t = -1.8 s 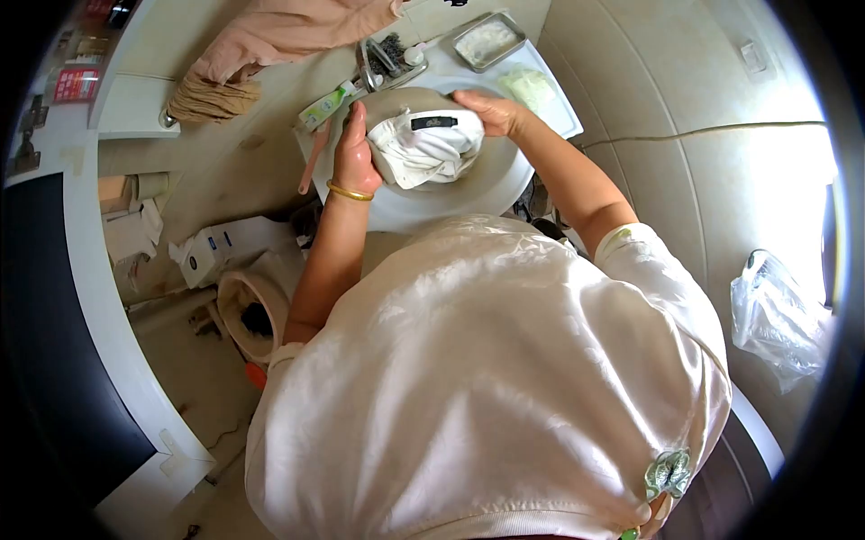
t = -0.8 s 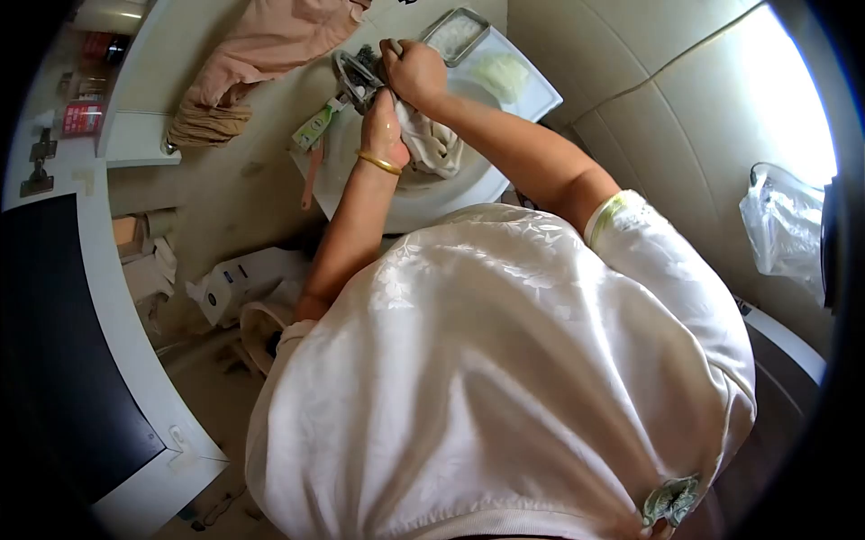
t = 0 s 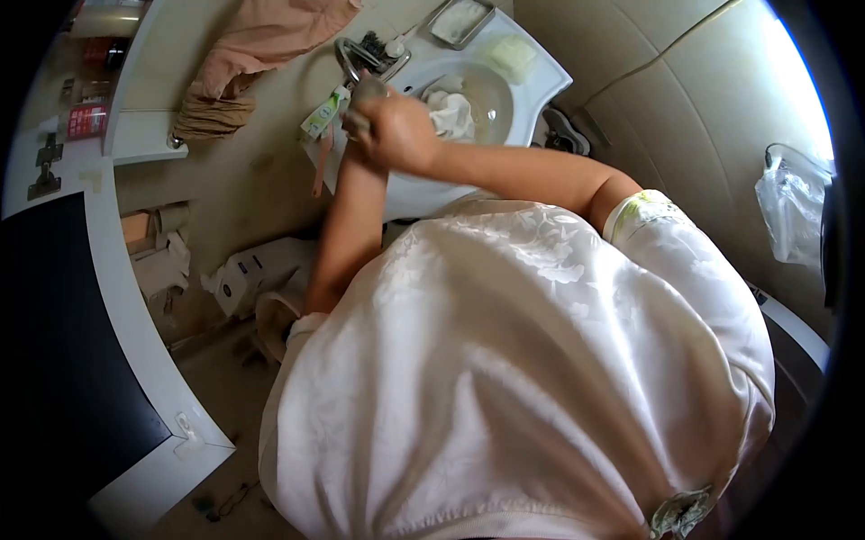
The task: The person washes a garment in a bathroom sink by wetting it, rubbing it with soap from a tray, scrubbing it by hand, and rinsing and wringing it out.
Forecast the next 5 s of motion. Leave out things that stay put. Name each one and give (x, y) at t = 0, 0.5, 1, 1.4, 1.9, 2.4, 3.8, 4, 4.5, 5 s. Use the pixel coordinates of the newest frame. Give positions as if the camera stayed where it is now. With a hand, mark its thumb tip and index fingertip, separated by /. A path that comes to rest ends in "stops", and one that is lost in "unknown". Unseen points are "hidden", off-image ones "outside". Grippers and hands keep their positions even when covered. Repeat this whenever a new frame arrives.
white shirt with khaki collar: (443, 113) (439, 121) (453, 105) (453, 110) (435, 129) (416, 100) (437, 147) (435, 154) (436, 143) (426, 111)
left hand: (405, 92)/(400, 90) (386, 71)/(404, 58) (355, 89)/(352, 72) (366, 68)/(388, 56) (383, 59)/(405, 48) (354, 61)/(394, 49) (363, 69)/(380, 55) (359, 77)/(375, 61) (359, 61)/(383, 50) (382, 90)/(390, 81)
right hand: (361, 95)/(366, 95) (381, 42)/(393, 46) (367, 75)/(373, 77) (359, 84)/(371, 86) (375, 39)/(387, 47) (398, 16)/(396, 16) (353, 60)/(374, 68) (353, 72)/(373, 77) (350, 45)/(368, 40) (415, 46)/(407, 41)

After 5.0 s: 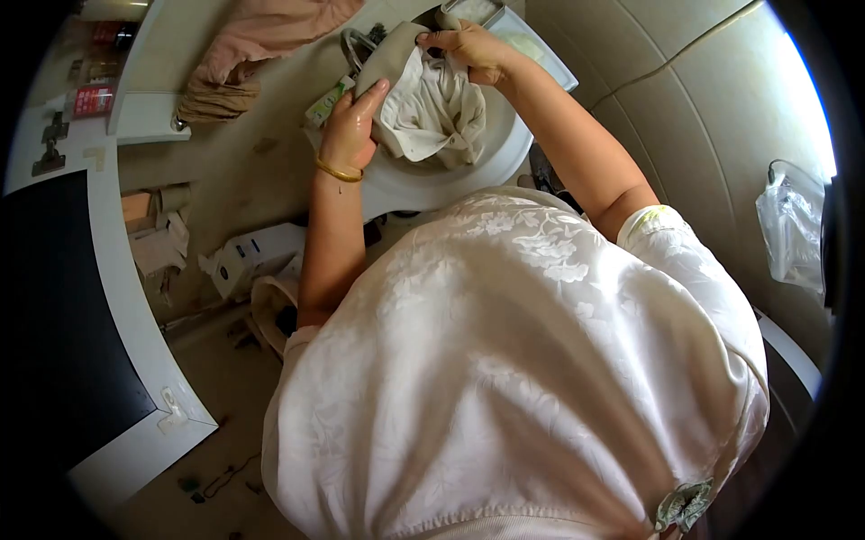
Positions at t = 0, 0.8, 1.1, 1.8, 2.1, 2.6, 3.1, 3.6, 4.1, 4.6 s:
white shirt with khaki collar: (424, 105) (453, 113) (456, 99) (443, 99) (422, 95) (408, 101) (404, 91) (425, 66) (407, 93) (442, 89)
left hand: (381, 82)/(390, 74) (351, 81)/(382, 71) (361, 66)/(388, 50) (395, 71)/(430, 71) (351, 90)/(383, 76) (331, 108)/(369, 85) (333, 92)/(366, 68) (345, 73)/(375, 62) (334, 80)/(368, 62) (347, 82)/(365, 73)
right hand: (416, 40)/(410, 35) (371, 115)/(366, 97) (374, 74)/(380, 64) (407, 33)/(407, 34) (445, 29)/(446, 27) (453, 30)/(455, 26) (445, 26)/(444, 25) (390, 96)/(378, 83) (389, 45)/(388, 74) (376, 76)/(385, 63)

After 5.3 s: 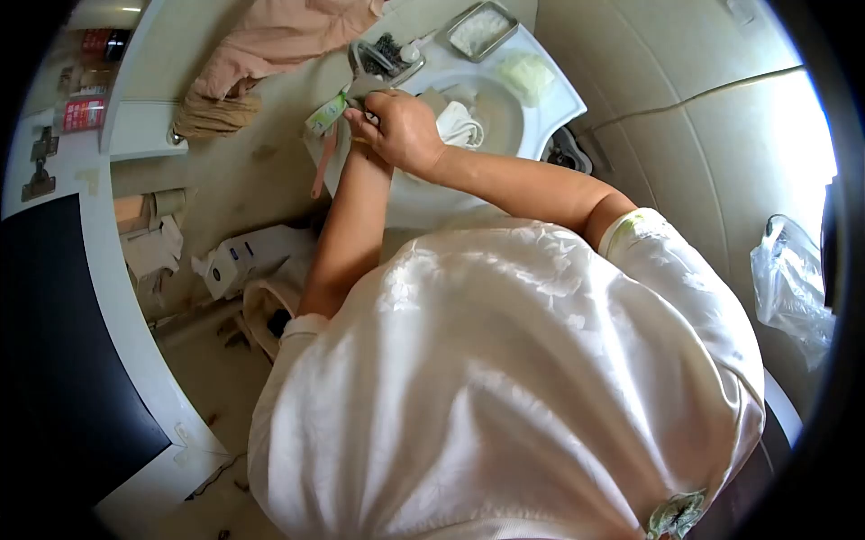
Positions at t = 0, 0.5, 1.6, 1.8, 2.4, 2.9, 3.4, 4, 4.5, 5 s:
white shirt with khaki collar: (453, 124) (434, 135) (429, 149) (439, 119) (402, 111) (396, 125) (442, 126) (423, 134) (445, 124) (432, 163)
left hand: (370, 75)/(389, 57) (380, 71)/(398, 56) (365, 73)/(390, 59) (358, 85)/(386, 72) (320, 77)/(379, 62) (322, 96)/(351, 82) (328, 86)/(353, 74) (361, 74)/(382, 56) (352, 84)/(370, 72) (359, 79)/(380, 63)
right hand: (360, 91)/(380, 94) (377, 47)/(395, 61) (362, 52)/(383, 66) (351, 71)/(372, 78) (368, 16)/(376, 42) (395, 86)/(394, 63) (357, 111)/(364, 97) (366, 41)/(377, 37) (354, 97)/(366, 85) (370, 68)/(367, 49)

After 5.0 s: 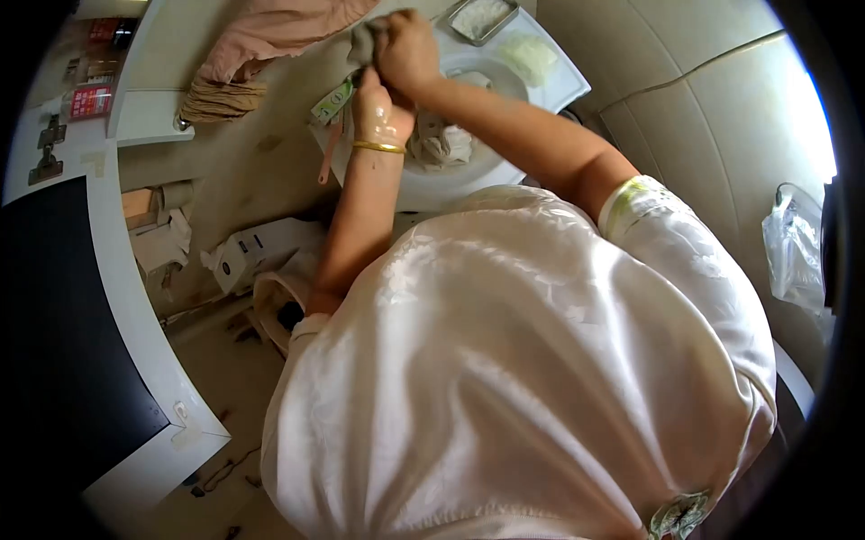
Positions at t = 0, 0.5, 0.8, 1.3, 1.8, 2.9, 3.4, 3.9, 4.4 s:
white shirt with khaki collar: (438, 138) (438, 134) (433, 108) (438, 113) (459, 118) (469, 103) (451, 124) stops
left hand: (362, 58)/(382, 43) (369, 56)/(391, 36) (397, 71)/(396, 55) (374, 100)/(394, 91) (446, 96)/(440, 92) (426, 100)/(441, 95) stops
right hand: (373, 46)/(369, 29) (385, 29)/(391, 11) (394, 35)/(389, 42) (500, 74)/(480, 77) (456, 93)/(458, 86) (436, 90)/(440, 79) (451, 90)/(459, 83) (438, 78)/(450, 81) (452, 80)/(462, 82)

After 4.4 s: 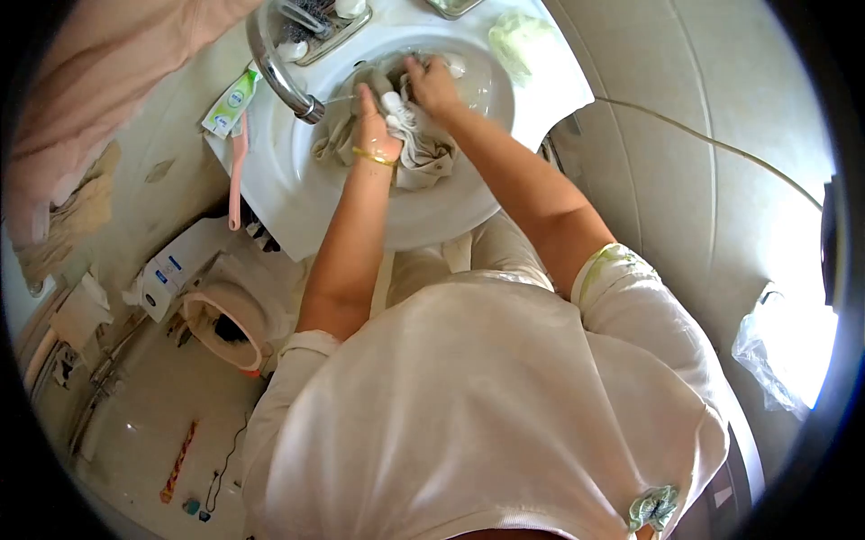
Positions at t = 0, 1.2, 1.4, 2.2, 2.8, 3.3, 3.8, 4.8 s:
white shirt with khaki collar: (408, 127) (403, 129) (423, 102) (408, 121) (403, 134) (405, 123) (421, 94) (400, 131)
left hand: (361, 88)/(388, 79) (354, 98)/(376, 81) (345, 100)/(375, 82) (373, 84)/(402, 72) (368, 97)/(391, 86) (364, 85)/(392, 72) (351, 105)/(377, 91) (337, 105)/(371, 93)
right hand: (405, 65)/(417, 65) (399, 86)/(410, 73) (373, 113)/(379, 100) (406, 51)/(412, 61) (377, 82)/(387, 78) (388, 60)/(406, 60) (377, 120)/(386, 100) (375, 90)/(390, 78)

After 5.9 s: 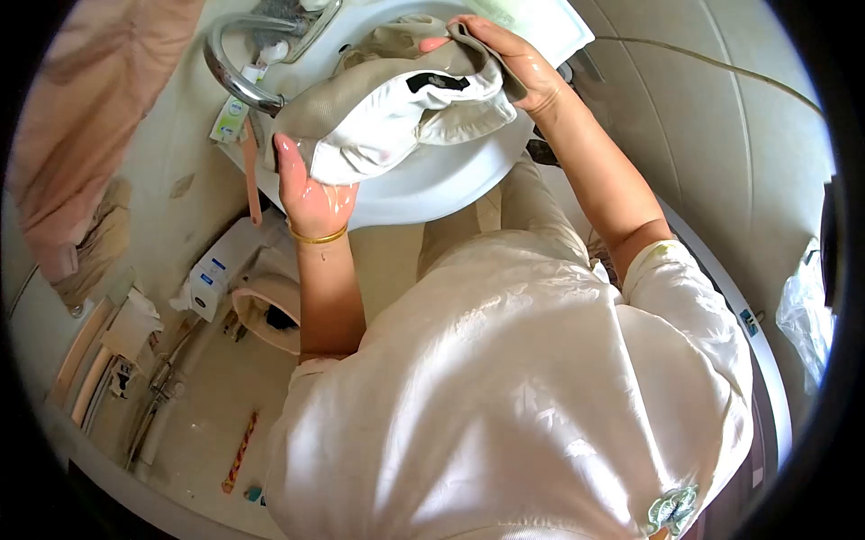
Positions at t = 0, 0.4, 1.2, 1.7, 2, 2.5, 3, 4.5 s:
white shirt with khaki collar: (399, 103) (392, 115) (399, 110) (270, 290) (281, 161) (384, 129) (372, 104) (355, 168)
left hand: (272, 141)/(311, 95) (256, 155)/(300, 106) (272, 136)/(339, 110) (325, 172)/(462, 125) (227, 206)/(259, 96) (322, 175)/(304, 133) (381, 121)/(388, 104) (342, 204)/(337, 131)
right hand: (473, 20)/(443, 27) (502, 9)/(448, 8) outside/(363, 0) unknown

